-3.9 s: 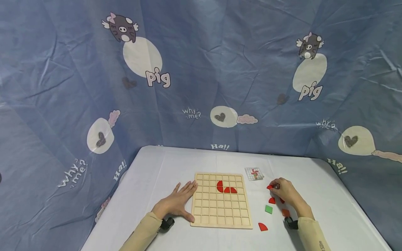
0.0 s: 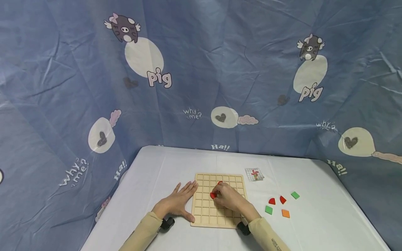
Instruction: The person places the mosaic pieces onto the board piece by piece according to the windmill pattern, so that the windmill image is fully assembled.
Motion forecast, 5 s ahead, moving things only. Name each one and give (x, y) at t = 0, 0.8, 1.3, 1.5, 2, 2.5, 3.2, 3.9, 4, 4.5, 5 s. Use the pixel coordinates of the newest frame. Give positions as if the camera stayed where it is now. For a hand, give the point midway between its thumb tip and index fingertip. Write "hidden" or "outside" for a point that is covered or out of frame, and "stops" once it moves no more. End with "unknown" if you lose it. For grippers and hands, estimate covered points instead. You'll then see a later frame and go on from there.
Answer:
right hand: (209, 196) (209, 196) (209, 196) (210, 195) (225, 191) (257, 192) (268, 202) (266, 198) stops

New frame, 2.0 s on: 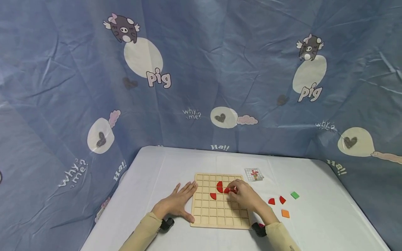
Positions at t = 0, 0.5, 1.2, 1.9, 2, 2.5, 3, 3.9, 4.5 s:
right hand: (224, 191) (257, 192) (268, 202) (266, 198) stops

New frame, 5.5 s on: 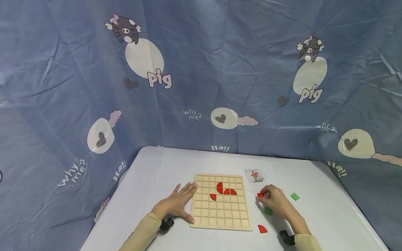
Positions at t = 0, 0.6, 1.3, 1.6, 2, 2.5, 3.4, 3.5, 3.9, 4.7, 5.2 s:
red quarter-circle mosaic piece: (260, 195) (234, 193) (221, 198) stops
right hand: (254, 196) (229, 196) (215, 200) (215, 200) (214, 198) (214, 198) (215, 197) (215, 197) (218, 196) (276, 198) (281, 202)

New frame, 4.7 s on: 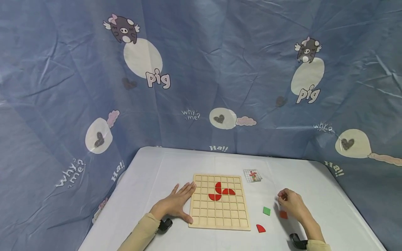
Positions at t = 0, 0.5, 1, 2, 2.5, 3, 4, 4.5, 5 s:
red quarter-circle mosaic piece: (280, 200) (280, 201) (280, 199) (275, 197) (277, 196) (275, 196) (274, 196) (273, 196) (260, 194)
right hand: (274, 198) (279, 202) (277, 202) (275, 195) (272, 198) (271, 198) (269, 198) (268, 198) (254, 195)

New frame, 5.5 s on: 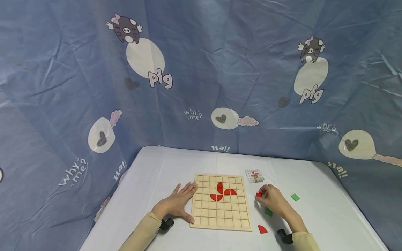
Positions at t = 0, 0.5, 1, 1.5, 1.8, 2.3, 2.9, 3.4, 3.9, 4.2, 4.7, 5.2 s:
red quarter-circle mosaic piece: (259, 195) (260, 197) (259, 196) (258, 196) (256, 194) (238, 195) (228, 198) stops
right hand: (253, 196) (255, 198) (254, 198) (253, 198) (250, 196) (233, 197) (223, 200) (220, 200) (223, 199) (224, 199) (224, 199) (244, 199)

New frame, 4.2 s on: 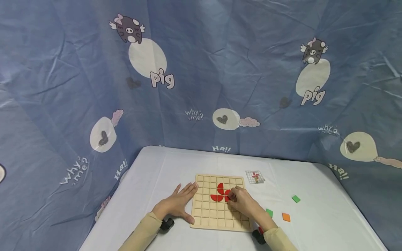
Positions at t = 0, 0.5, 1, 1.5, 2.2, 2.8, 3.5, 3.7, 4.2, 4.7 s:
red quarter-circle mosaic piece: (261, 230) (261, 230) (261, 230) (261, 230) (262, 223) (260, 205) (260, 199) stops
right hand: (224, 199) (224, 199) (244, 199) (253, 219) (254, 224) (254, 208) (255, 201) (256, 197) stops

